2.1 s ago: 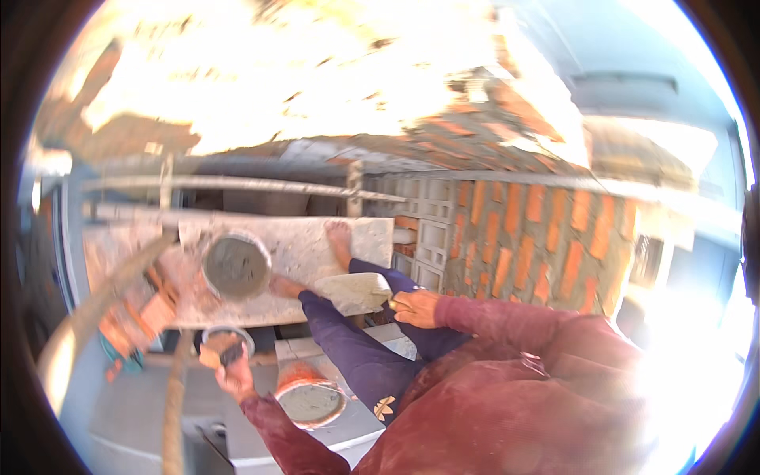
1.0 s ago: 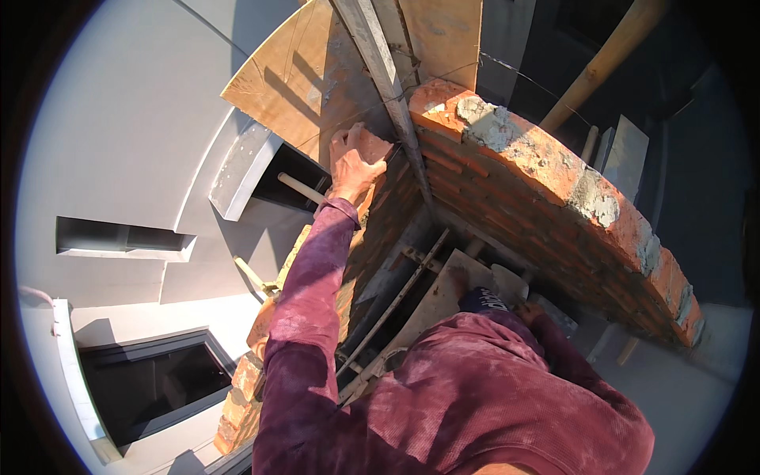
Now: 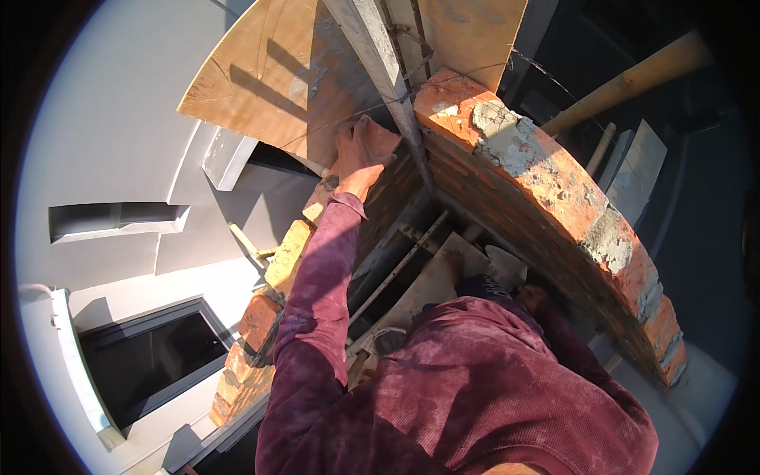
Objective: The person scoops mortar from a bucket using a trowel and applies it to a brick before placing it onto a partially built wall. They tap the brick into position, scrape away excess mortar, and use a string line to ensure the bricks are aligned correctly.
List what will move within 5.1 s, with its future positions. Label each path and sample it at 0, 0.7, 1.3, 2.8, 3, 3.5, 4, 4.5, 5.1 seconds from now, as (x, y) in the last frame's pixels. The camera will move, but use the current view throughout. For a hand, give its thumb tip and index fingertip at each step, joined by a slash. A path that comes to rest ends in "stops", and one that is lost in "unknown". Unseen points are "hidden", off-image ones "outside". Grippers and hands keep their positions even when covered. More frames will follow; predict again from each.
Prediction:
masonry trowel with wooden handle: (508, 271) (512, 276) (503, 282) (509, 291) (508, 294) (502, 286) (403, 228) (365, 220) (374, 226)
left hand: (391, 158)/(363, 118) (392, 153)/(375, 125) (380, 151)/(364, 146) (386, 148)/(392, 124) (384, 148)/(389, 126) (387, 147)/(387, 130) (363, 161)/(373, 141) (356, 154)/(365, 130) (298, 304)/(297, 289)
right hand: (520, 290)/(519, 298) (521, 299)/(521, 302) (510, 305)/(513, 307) (516, 314)/(519, 318) (516, 315)/(518, 321) (512, 312)/(513, 312) (407, 250)/(411, 255) (360, 255)/(364, 253) (378, 258)/(381, 256)

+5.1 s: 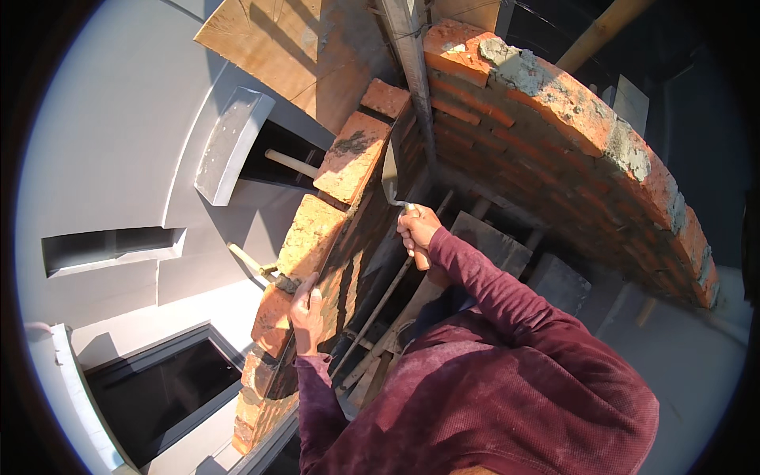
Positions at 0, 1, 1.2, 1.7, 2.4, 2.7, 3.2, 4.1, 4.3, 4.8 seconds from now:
masonry trowel with wooden handle: (392, 190) (363, 250) (369, 219) (390, 274) (346, 241) (396, 218) (427, 339) hidden hidden hidden
thin string line: hidden hidden hidden hidden (304, 293) (304, 293) (304, 293) (378, 160) (400, 125) (411, 116)
left hand: (318, 288)/(315, 274) (380, 351)/(377, 337) (380, 363)/(379, 353) (410, 372)/(408, 367) (464, 369)/(461, 365) (468, 381)/(465, 377) (518, 381)/(517, 377) (353, 260)/(351, 240) (383, 166)/(382, 158) (398, 123)/(392, 118)
right hand: (400, 223)/(404, 221) (372, 285)/(377, 279) (366, 255)/(371, 248) (424, 277)/(423, 262) (384, 243)/(378, 232) (431, 222)/(426, 209) (441, 339)/(447, 332) (433, 96)/(425, 108) (421, 99)/(419, 108) (421, 125)/(417, 120)

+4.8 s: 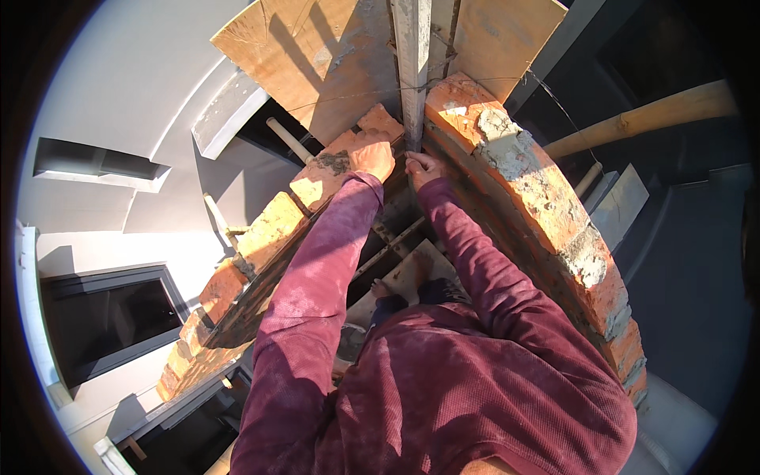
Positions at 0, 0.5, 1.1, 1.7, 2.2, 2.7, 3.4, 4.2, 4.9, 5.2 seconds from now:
thin string line: (398, 152) (405, 153) (386, 151) (388, 153) (399, 146) (398, 152) (401, 124) (389, 102) (396, 102) (400, 109)
left hand: (386, 151)/(382, 145) (389, 151)/(385, 146) (384, 148)/(378, 145) (383, 144)/(383, 142) (393, 146)/(386, 144) (391, 147)/(387, 139) (404, 124)/(400, 121) (399, 104)/(399, 107) stops
right hand: (407, 160)/(405, 152) (412, 166)/(408, 159) (388, 168)/(385, 150) (382, 169)/(381, 156) (409, 148)/(401, 145) (417, 147)/(415, 145) (437, 152)/(429, 155) (446, 155)/(441, 157) (445, 154)/(435, 154) (444, 150)/(435, 147)

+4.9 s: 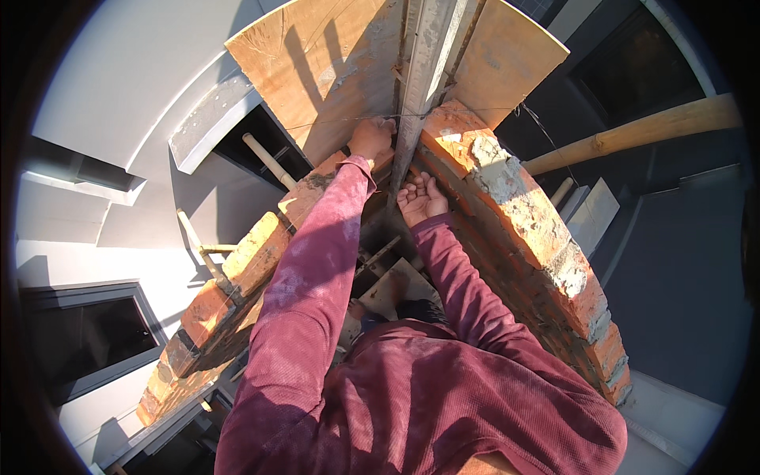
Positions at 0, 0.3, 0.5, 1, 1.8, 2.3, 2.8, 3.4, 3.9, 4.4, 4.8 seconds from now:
thin string line: (392, 125) (392, 133) (386, 130) (381, 136) (379, 135) (380, 137) (339, 139) (348, 131) (366, 125) stops
left hand: (392, 123)/(389, 132) (388, 125)/(391, 133) (384, 123)/(387, 131) (389, 135)/(384, 138) (384, 130)/(378, 131) (375, 129)/(380, 134) (330, 132)/(342, 131) (341, 126)/(350, 130) (358, 117)/(372, 123) (358, 119)/(364, 132) (356, 119)/(366, 128)
right hand: (433, 177)/(424, 177) (431, 173)/(423, 170) (427, 179)/(420, 179) (401, 178)/(411, 176) (415, 167)/(411, 168) (417, 165)/(409, 161) (391, 212)/(389, 213) (432, 265)/(428, 262) (422, 248)/(417, 242) (422, 259)/(417, 253) (421, 256)/(415, 247)

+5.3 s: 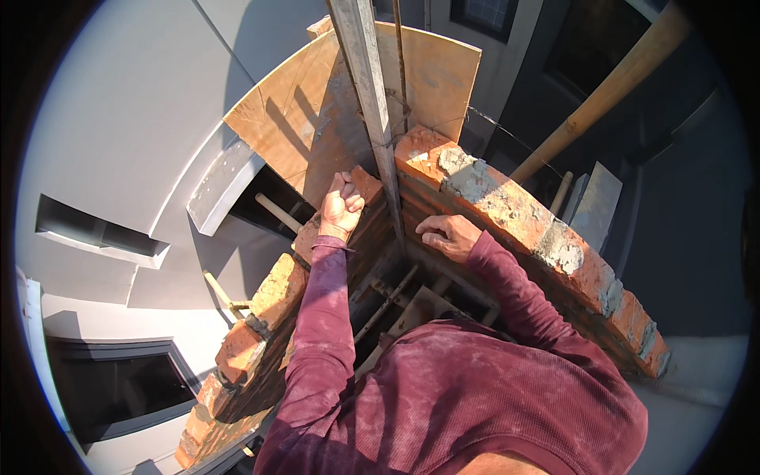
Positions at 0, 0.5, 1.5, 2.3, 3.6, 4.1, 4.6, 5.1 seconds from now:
thin string line: (346, 176) (346, 171) (309, 195) (288, 174) (371, 150) (370, 151) (378, 151) (382, 154)
left hand: (333, 172)/(345, 180) (333, 175)/(347, 174) (329, 187)/(333, 182) (323, 163)/(326, 158) (373, 148)/(379, 149) (359, 152)/(364, 153) (366, 150)/(372, 147) (376, 152)/(378, 147)
right hand: (427, 239)/(421, 232) (438, 239)/(434, 232) (405, 257)/(399, 249) (405, 257)/(398, 250) (399, 154)/(407, 154) (410, 148)/(412, 148) (428, 156)/(431, 156) (392, 183)/(398, 187)

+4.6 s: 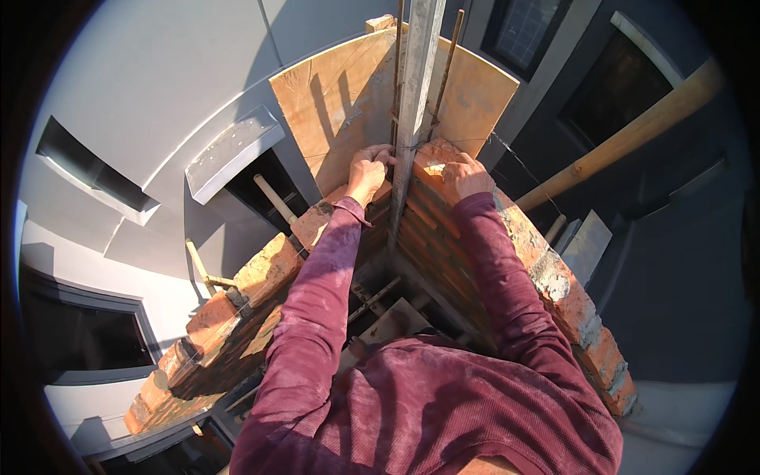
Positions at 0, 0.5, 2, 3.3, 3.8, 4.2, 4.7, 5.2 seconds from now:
thin string line: (395, 154) (399, 158) (228, 313) (228, 313) (228, 313) (228, 313) hidden hidden
left hand: (388, 150)/(393, 149) (396, 154)/(398, 150) (396, 235)/(368, 211) unknown
right hand: (445, 169)/(447, 170) (407, 186)/(411, 191) (410, 255)/(388, 229) (313, 363)/(311, 359) (227, 424)/(225, 424) (175, 418)/(175, 431) outside outside

